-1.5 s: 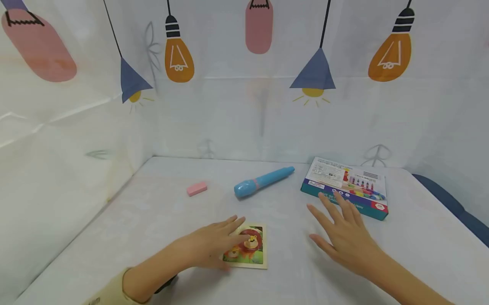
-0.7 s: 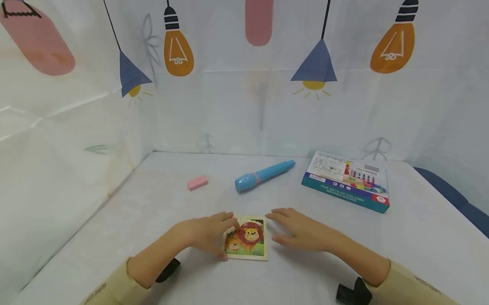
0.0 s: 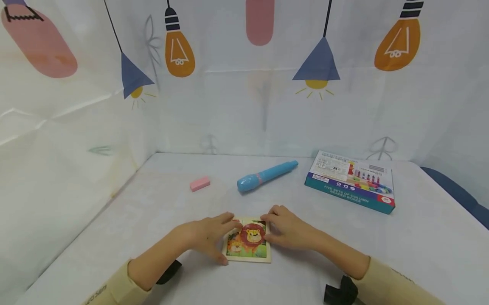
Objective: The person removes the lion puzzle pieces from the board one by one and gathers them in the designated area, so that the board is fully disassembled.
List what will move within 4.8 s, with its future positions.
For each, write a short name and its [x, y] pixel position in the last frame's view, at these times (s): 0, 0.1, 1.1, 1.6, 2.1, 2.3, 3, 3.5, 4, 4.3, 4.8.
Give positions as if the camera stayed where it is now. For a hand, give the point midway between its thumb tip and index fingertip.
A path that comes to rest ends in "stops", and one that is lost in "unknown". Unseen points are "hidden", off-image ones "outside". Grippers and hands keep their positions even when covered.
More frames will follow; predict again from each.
left hand: [236, 249] [237, 250] [242, 253] [242, 253] [248, 256] stops

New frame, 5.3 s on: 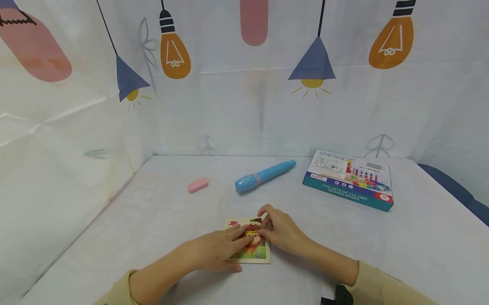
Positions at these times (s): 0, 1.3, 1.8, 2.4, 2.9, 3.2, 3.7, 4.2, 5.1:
puzzle corner piece with dark green leaves and mane: [258, 223] [260, 227] [262, 229] [279, 224] [297, 222] [306, 222] [314, 224] stops
right hand: [259, 228] [263, 231] [265, 233] [283, 224] [301, 220] [310, 220] [317, 219] [320, 218] [313, 216]

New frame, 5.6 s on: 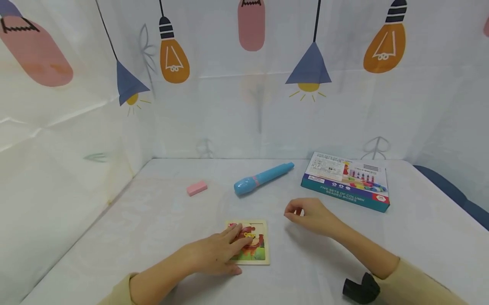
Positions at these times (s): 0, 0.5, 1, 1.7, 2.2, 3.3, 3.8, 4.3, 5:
right hand: [287, 219] [265, 225] [255, 232] stops

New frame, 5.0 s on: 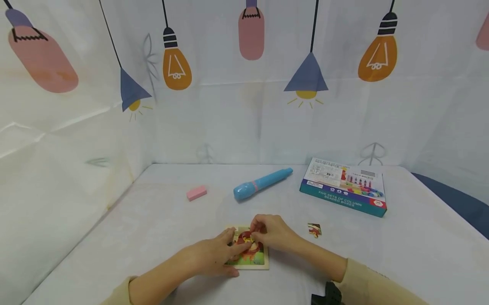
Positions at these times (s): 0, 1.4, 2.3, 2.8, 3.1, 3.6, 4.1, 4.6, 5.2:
puzzle edge piece with red-brown mane: [247, 233] [255, 226] [285, 222] [291, 226] stops
right hand: [252, 237] [262, 230] [293, 224] [299, 228] [300, 229] [302, 229] [303, 229] [305, 222] [290, 223]

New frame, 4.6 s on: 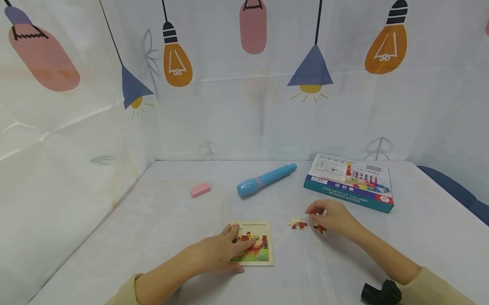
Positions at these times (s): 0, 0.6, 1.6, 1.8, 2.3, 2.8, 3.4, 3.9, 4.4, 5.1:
right hand: [310, 218] [295, 220] [256, 231] [250, 233] [244, 239] [240, 236] [242, 231] stops

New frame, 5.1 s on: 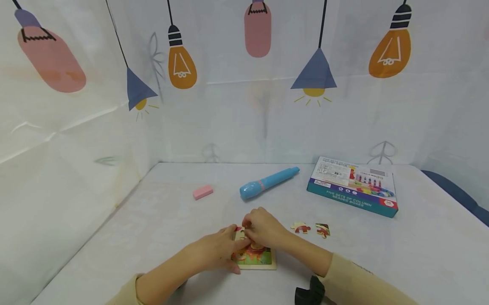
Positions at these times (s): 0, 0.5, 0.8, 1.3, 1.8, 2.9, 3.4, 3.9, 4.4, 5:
cream puzzle corner piece with pink-red patch: [241, 231] [240, 231] [240, 230] [239, 230] [238, 231] [242, 226] [251, 222] [265, 218] [275, 222] [279, 226]
right hand: [245, 233] [246, 233] [247, 232] [245, 230] [242, 231] [247, 225] [256, 220] [271, 214] [282, 218] [286, 222]

